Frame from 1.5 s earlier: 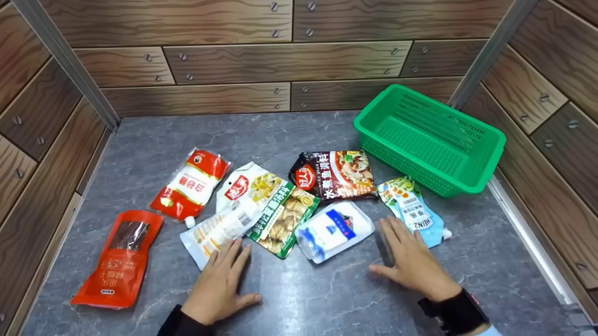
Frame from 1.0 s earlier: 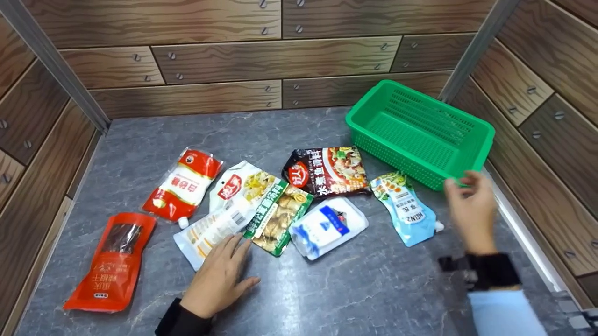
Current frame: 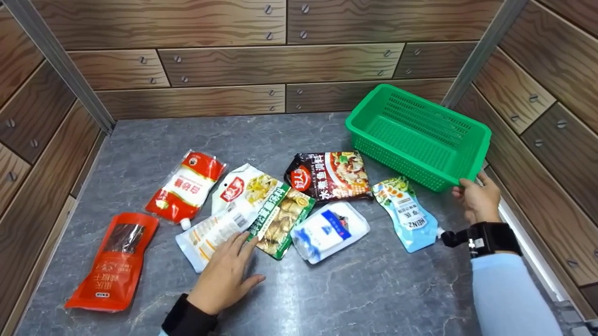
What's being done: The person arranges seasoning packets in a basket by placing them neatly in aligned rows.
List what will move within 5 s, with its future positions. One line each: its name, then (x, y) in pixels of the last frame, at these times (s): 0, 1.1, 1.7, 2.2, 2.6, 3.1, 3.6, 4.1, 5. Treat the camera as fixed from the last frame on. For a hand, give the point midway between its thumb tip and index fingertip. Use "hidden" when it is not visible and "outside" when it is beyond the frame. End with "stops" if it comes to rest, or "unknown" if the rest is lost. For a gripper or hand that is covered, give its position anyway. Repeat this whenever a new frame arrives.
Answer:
green plastic basket: (417, 137) (393, 125) (352, 120) (313, 120) (296, 121) (291, 124) (290, 133) (292, 139) (296, 144)
left hand: (272, 259) (273, 257) (285, 204) (284, 160) (278, 151) (270, 161) (270, 171) (270, 179) (272, 181)
right hand: (474, 180) (459, 151) (419, 139) (381, 133) (357, 130) (340, 148) (341, 156) (344, 166) (372, 168)

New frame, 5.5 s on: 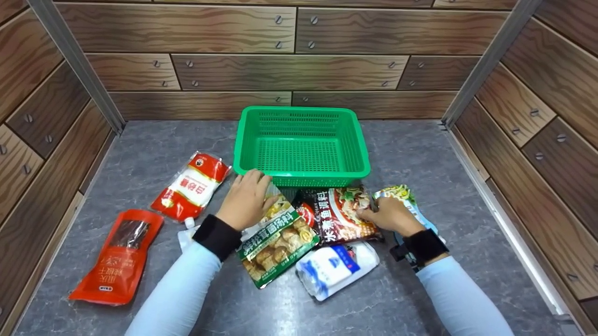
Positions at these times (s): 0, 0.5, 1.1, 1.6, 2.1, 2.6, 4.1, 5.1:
dark red fish seasoning packet: (339, 215) (337, 215) (340, 217) (346, 215) (356, 211) (349, 200) (299, 185) (299, 194)
left hand: (285, 192) (291, 203) (295, 212) (297, 214) (297, 216) (300, 213) (306, 205) (298, 195)
right hand: (373, 218) (368, 219) (371, 215) (379, 217) (397, 224) (400, 213) (352, 203) (364, 199)

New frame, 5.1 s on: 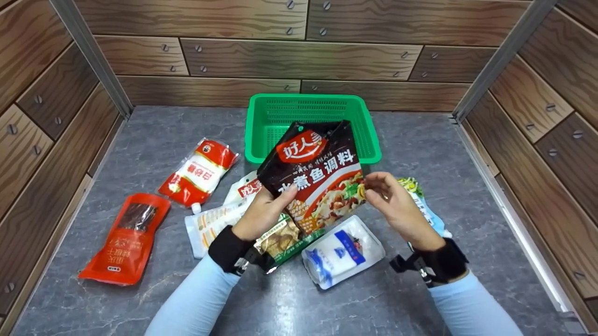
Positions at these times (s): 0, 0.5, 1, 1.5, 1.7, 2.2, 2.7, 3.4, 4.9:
dark red fish seasoning packet: (316, 175) (326, 188) (330, 197) (328, 208) (331, 215) (334, 221) (333, 220) (333, 212) (337, 198)
left hand: (306, 183) (314, 187) (322, 205) (317, 221) (320, 226) (323, 228) (320, 224) (311, 230) (260, 156)
right hand: (372, 189) (349, 205) (349, 212) (351, 210) (363, 203) (368, 214) (364, 211) (363, 198) (365, 182)

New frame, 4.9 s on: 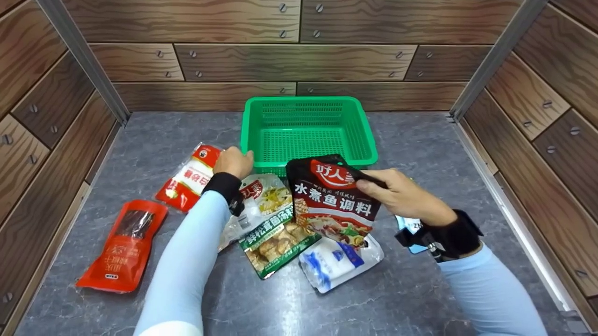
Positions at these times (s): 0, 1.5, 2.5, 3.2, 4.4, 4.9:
dark red fish seasoning packet: (333, 201) (346, 111) (357, 114) (361, 124) (349, 125) (353, 125)
right hand: (360, 184) (372, 100) (377, 100) (381, 115) (372, 121) (371, 122)

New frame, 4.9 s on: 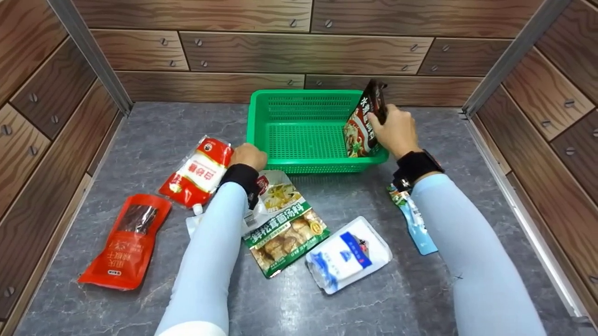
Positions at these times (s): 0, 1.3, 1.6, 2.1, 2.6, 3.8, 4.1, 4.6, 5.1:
white and green mushroom soup packet: (278, 221) (278, 221) (278, 221) (278, 221) (281, 220) (303, 223) (303, 222) (318, 226) (326, 205)
left hand: (268, 160) (288, 185) (291, 212) (296, 227) (296, 231) (300, 240) (299, 239) (297, 235) (302, 223)
right hand: (383, 118) (356, 175) (338, 206) (328, 228) (325, 234) (329, 233) (330, 235) (343, 236) (356, 228)

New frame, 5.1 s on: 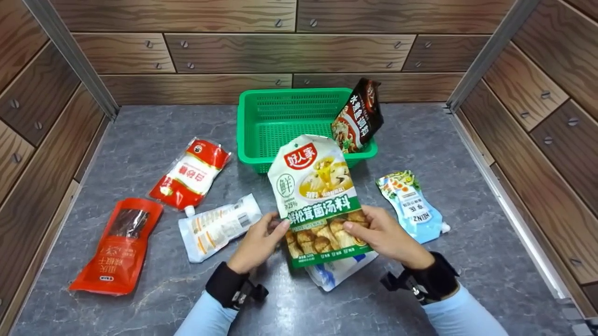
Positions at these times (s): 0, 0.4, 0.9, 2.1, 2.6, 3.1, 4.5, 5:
white and green mushroom soup packet: (318, 202) (310, 203) (311, 201) (313, 209) (316, 207) (321, 203) (330, 192) (333, 173)
left hand: (295, 220) (300, 226) (301, 225) (308, 219) (312, 218) (296, 207) (257, 159) (257, 160)
right hand: (348, 222) (346, 227) (344, 229) (355, 211) (349, 200) (354, 199) (356, 192) (360, 174)

